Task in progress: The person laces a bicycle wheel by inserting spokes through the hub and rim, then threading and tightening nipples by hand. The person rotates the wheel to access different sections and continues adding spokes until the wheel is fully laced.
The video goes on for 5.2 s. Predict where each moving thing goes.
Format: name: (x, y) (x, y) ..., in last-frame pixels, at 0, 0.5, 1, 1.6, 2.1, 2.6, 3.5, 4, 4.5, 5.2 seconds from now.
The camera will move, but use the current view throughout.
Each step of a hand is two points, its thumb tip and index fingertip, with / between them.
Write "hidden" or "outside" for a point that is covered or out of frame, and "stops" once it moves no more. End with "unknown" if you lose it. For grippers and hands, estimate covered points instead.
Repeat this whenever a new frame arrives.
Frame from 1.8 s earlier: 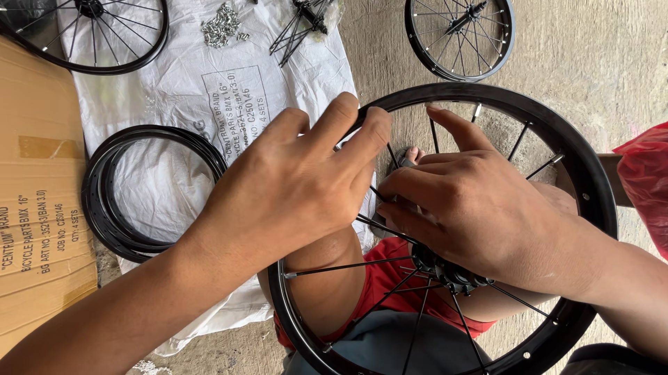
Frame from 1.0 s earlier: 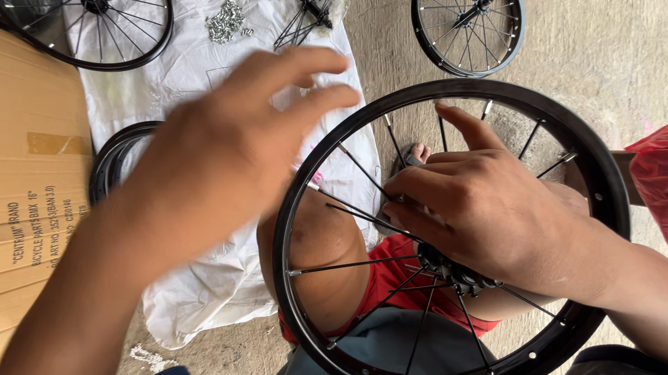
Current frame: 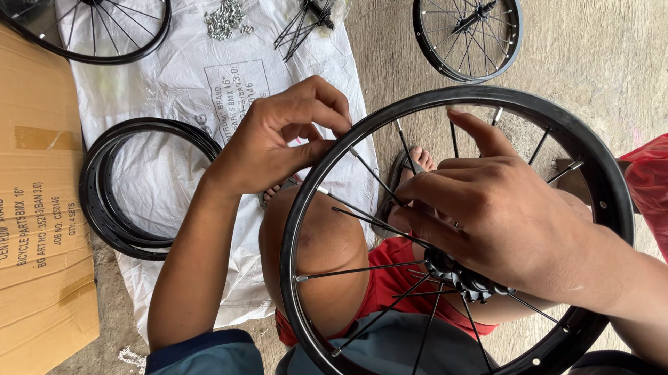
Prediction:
small silver spoke nipple: (354, 152) (354, 151) (356, 152) (356, 152) (356, 150) (287, 121) hidden hidden hidden hidden
left hand: (343, 155)/(348, 137) (341, 150)/(350, 130) (346, 149)/(351, 135) (346, 151)/(354, 133) (349, 144)/(352, 132) (261, 94)/(281, 103) (351, 233)/(348, 231) (337, 224)/(364, 179) (291, 133)/(309, 126) (293, 151)/(306, 145)
right hand: (404, 223)/(410, 207) (403, 222)/(408, 203) (401, 225)/(408, 207) (403, 226)/(410, 207) (402, 226)/(406, 205) (401, 227)/(405, 208) (412, 246)/(405, 216) (411, 228)/(396, 177) (408, 221)/(397, 183) (418, 226)/(403, 189)

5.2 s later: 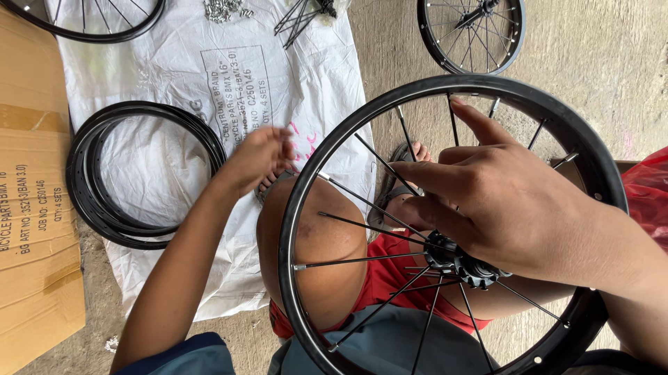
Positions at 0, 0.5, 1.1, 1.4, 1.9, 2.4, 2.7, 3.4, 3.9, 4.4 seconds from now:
left hand: (288, 138)/(301, 133) (314, 180)/(311, 188) (303, 194)/(300, 187) (284, 152)/(294, 144) (315, 118)/(312, 102) (337, 138)/(339, 118) (330, 135)/(339, 118) (338, 135)/(330, 118) (339, 131)/(326, 111) (345, 129)/(332, 107)

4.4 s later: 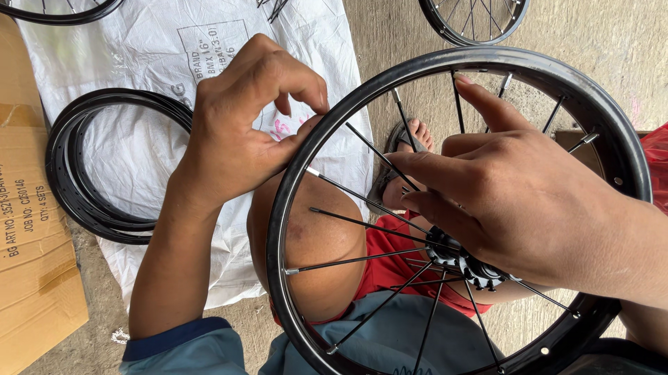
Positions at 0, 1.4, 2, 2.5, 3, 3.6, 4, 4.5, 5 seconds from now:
left hand: (336, 115)/(319, 91) (330, 118)/(319, 108) (335, 127)/(320, 109) (333, 123)/(324, 103) (330, 127)/(327, 91) (329, 123)/(332, 105) (335, 120)/(328, 112) (334, 122)/(332, 109) (334, 123)/(335, 107)

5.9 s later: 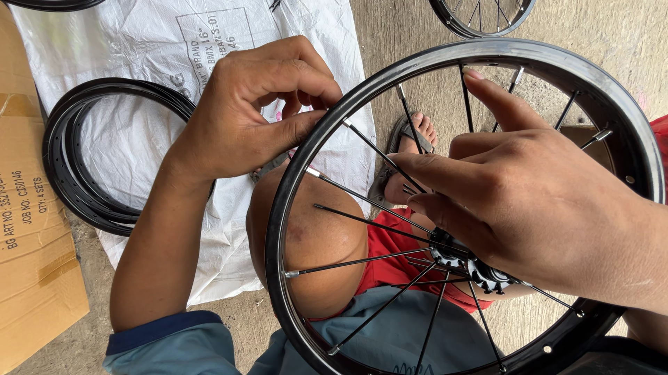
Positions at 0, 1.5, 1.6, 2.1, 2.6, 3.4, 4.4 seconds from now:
left hand: (336, 120)/(333, 109) (335, 122)/(337, 103) (336, 123)/(335, 106) (334, 122)/(336, 106) (333, 124)/(335, 108) (412, 248)/(409, 234) (273, 210)/(279, 191)
right hand: (434, 205)/(408, 163) (430, 211)/(407, 162) (427, 209)/(404, 160) (428, 212)/(404, 165) (427, 214)/(405, 162) (431, 207)/(400, 158) (429, 253)/(392, 207)

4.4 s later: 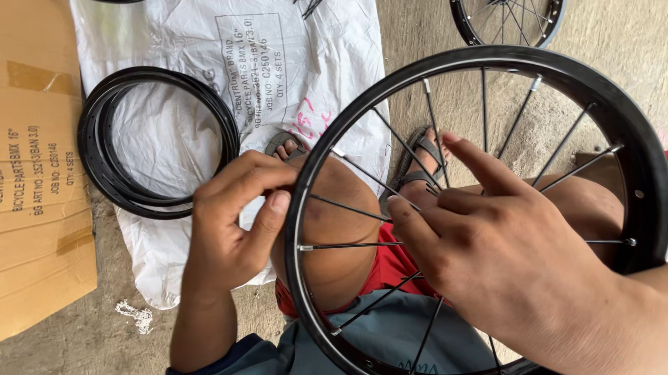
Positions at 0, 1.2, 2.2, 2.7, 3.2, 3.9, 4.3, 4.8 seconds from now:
black partly laced bicycle wheel: (476, 224) (514, 221) hidden hidden (526, 294) (481, 217) (480, 213) (470, 212)
small silver spoke nipple: hidden hidden hidden hidden hidden (318, 173) (327, 181) (338, 192)
left hand: (289, 190)/(297, 173) (268, 77)/(271, 71) unknown
right hand: (435, 247)/(403, 199) (501, 248)/(467, 208) unknown

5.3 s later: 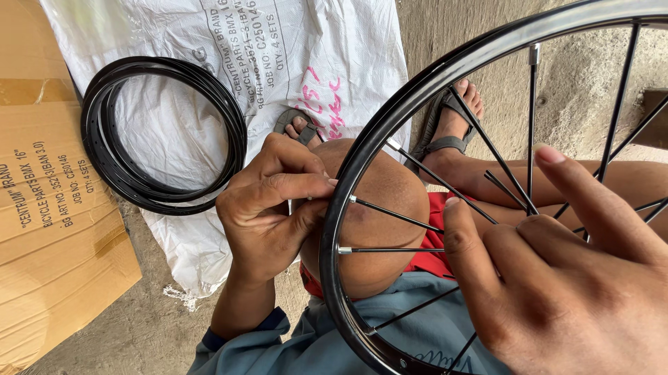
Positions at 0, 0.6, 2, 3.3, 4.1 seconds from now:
black partly laced bicycle wheel: (517, 208) (511, 211) (516, 211) (519, 208) (527, 218)
left hand: (337, 208)/(329, 184) (341, 208)/(332, 186) (342, 207)/(338, 179) (348, 204)/(344, 179) (404, 304)/(399, 281)
right hand: (486, 262)/(468, 206) (488, 258)/(466, 206) (487, 275)/(475, 206) (473, 269)/(479, 206) (469, 264)/(445, 200)

